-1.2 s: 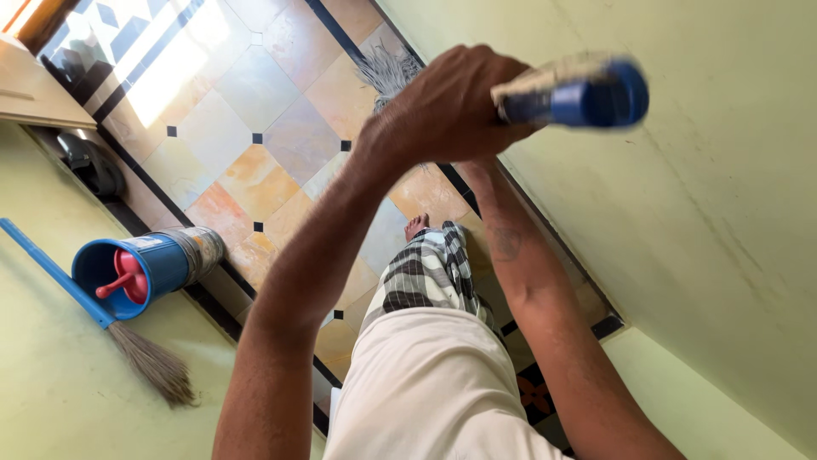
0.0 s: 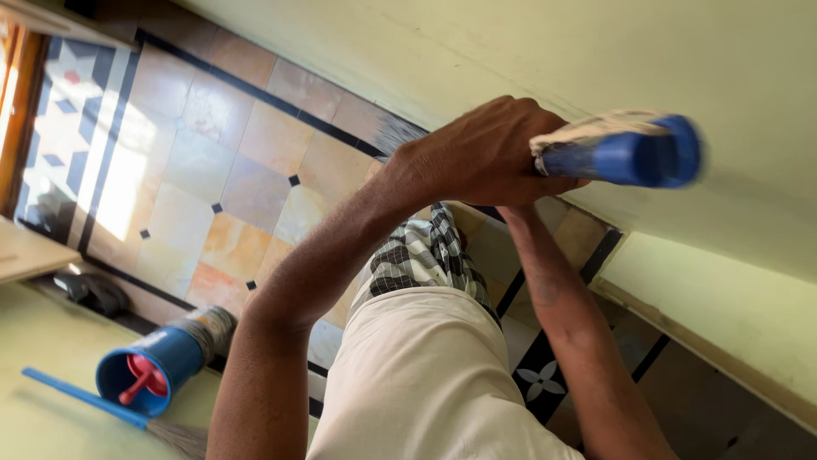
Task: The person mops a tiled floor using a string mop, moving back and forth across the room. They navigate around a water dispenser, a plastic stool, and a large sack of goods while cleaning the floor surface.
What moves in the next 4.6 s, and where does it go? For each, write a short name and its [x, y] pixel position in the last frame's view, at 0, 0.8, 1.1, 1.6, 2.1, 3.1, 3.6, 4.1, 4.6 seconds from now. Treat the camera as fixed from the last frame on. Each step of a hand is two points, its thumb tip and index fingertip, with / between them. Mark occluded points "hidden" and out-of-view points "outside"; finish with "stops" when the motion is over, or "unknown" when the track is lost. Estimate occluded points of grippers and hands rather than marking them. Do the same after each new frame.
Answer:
string mop with blue-tipped wooden handle: [555, 158] [596, 311] [616, 354] [607, 396] [631, 426] [571, 443] [552, 438] [553, 439] outside
left hand: [577, 187]/[557, 162] [664, 365]/[682, 337] [660, 391]/[686, 374] outside outside outside outside outside [543, 387]/[537, 377]
right hand: [477, 143]/[490, 138] [551, 250]/[566, 254] [495, 240]/[512, 237] [582, 299]/[600, 307] [536, 295]/[555, 294] [542, 284]/[565, 294] [494, 272]/[522, 268] [530, 318]/[560, 322] outside

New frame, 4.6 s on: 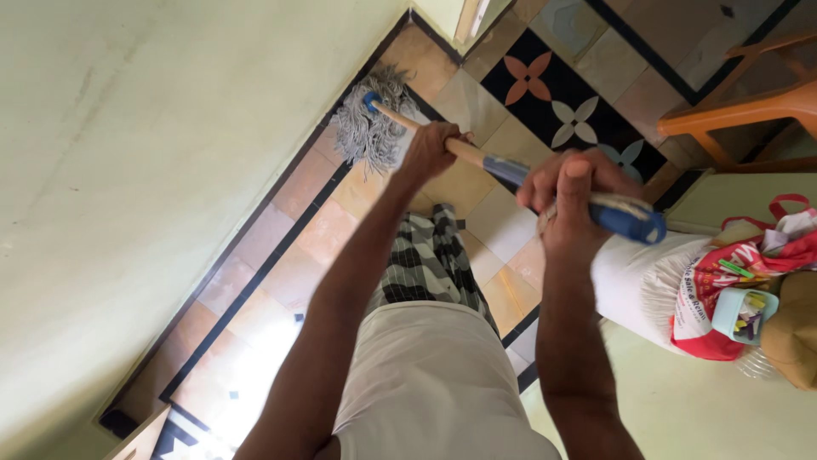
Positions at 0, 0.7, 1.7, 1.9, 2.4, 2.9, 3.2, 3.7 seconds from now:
string mop with blue-tipped wooden handle: [492, 164] [493, 167] [600, 202] [660, 209] [743, 252] [671, 149] [707, 157] outside
left hand: [470, 141]/[461, 145] [472, 134]/[463, 142] [561, 169]/[546, 176] [616, 183]/[604, 184] [702, 238]/[679, 236] [615, 121]/[616, 120] [627, 137]/[639, 130] [752, 109]/[732, 105]
right hand: [582, 158]/[560, 177] [560, 179]/[559, 219] [763, 234]/[707, 267] outside/[773, 278] outside [812, 162]/[787, 182] outside outside

